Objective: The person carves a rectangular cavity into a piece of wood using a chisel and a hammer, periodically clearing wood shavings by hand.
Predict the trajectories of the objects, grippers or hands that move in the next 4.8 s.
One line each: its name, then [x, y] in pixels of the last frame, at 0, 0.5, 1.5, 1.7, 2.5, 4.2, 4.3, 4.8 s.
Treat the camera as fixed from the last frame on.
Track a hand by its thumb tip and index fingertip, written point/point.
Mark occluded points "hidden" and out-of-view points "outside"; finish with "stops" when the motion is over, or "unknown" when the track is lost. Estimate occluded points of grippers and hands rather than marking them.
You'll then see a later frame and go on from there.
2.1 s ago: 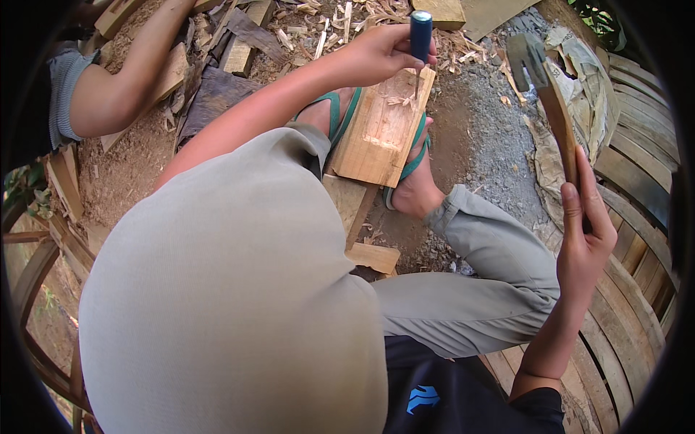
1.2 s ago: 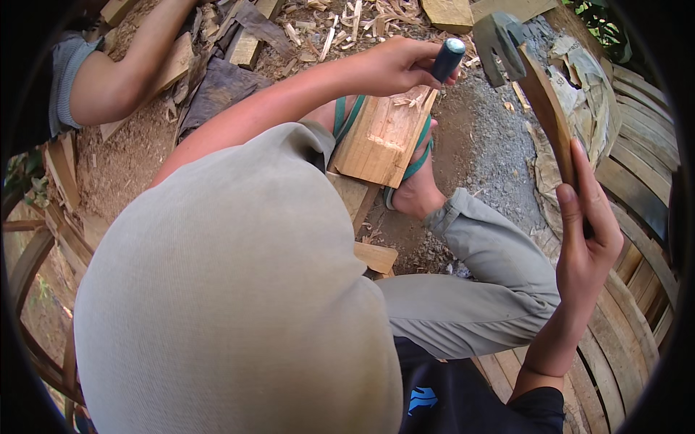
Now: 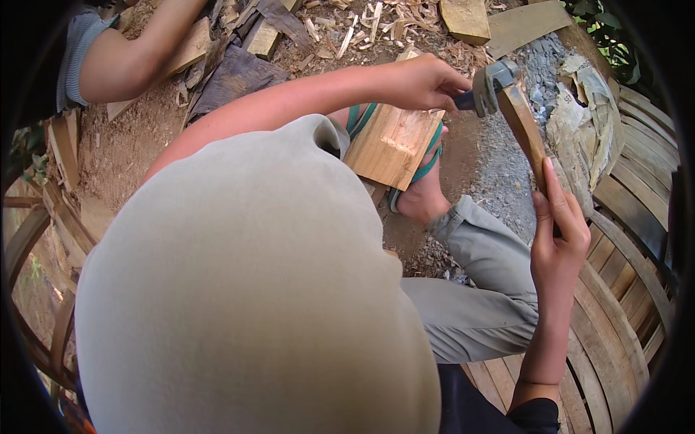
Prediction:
blue-handled chisel: [458, 102] [472, 109] [449, 80] [456, 89] [479, 137] [468, 61] [467, 60] [464, 54]
claw hammer with wooden handle: [527, 136] [552, 149] [562, 150] [552, 140] [545, 143] hidden hidden hidden
left hand: [453, 112]/[478, 99] [465, 121]/[486, 111] [444, 87]/[463, 80] [448, 96]/[467, 85] [468, 139]/[493, 134] [480, 61]/[482, 43] [477, 60]/[479, 43] [472, 57]/[470, 40]
right hand: [547, 203]/[554, 162] [552, 212]/[565, 176] [559, 208]/[576, 175] [550, 204]/[566, 169] [544, 202]/[560, 170] [591, 102]/[598, 78] [596, 106]/[604, 83] [589, 117]/[592, 92]

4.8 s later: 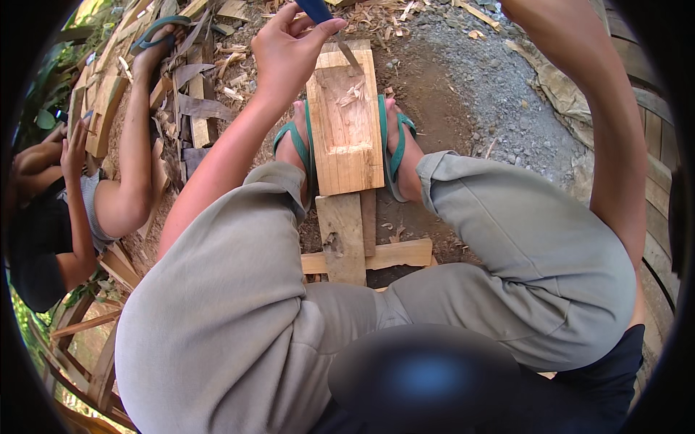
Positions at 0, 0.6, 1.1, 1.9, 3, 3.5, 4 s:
blue-handled chisel: [329, 25] [332, 28] [335, 25] [348, 22] [351, 28] [332, 31] [259, 7]
left hand: [336, 22]/[324, 8] [339, 24]/[327, 8] [341, 23]/[331, 11] [355, 16]/[346, 5] [357, 20]/[346, 12] [338, 17]/[332, 7] outside

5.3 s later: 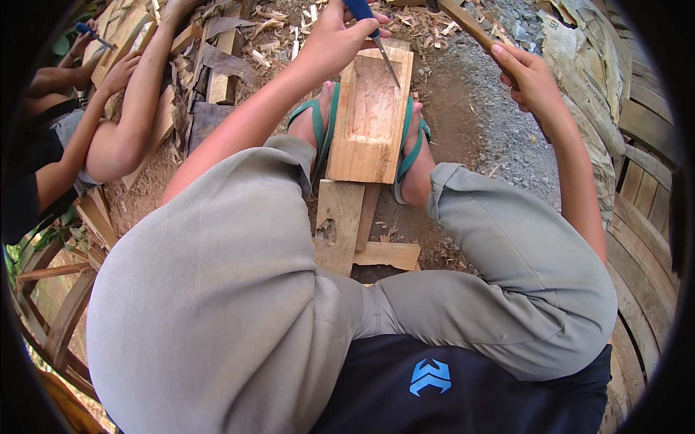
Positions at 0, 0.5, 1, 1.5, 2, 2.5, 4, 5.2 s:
claw hammer with wooden handle: [478, 33] [475, 7] outside hidden hidden hidden hidden hidden
left hand: [371, 20]/[364, 4] [373, 15]/[373, 3] [384, 19]/[372, 15] [385, 11]/[384, 8] [373, 11]/[366, 16] [378, 4]/[369, 10] [383, 16]/[370, 26] [391, 15]/[377, 20]
right hand: [494, 47]/[488, 43] [497, 19]/[490, 15] outside outside outside outside outside outside

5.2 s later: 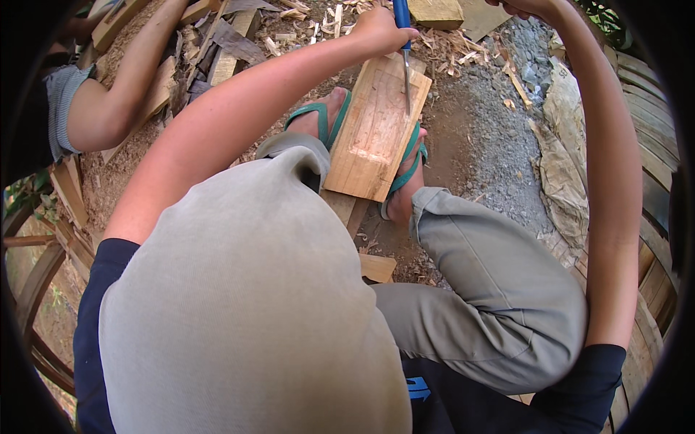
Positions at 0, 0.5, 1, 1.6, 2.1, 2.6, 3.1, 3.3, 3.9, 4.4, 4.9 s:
left hand: [417, 34]/[400, 35] [422, 36]/[398, 39] [418, 35]/[402, 35] [413, 35]/[394, 35] [416, 36]/[397, 35] [417, 41]/[392, 42] [412, 41]/[393, 42] [405, 41]/[385, 43] [414, 43]/[391, 43] stops

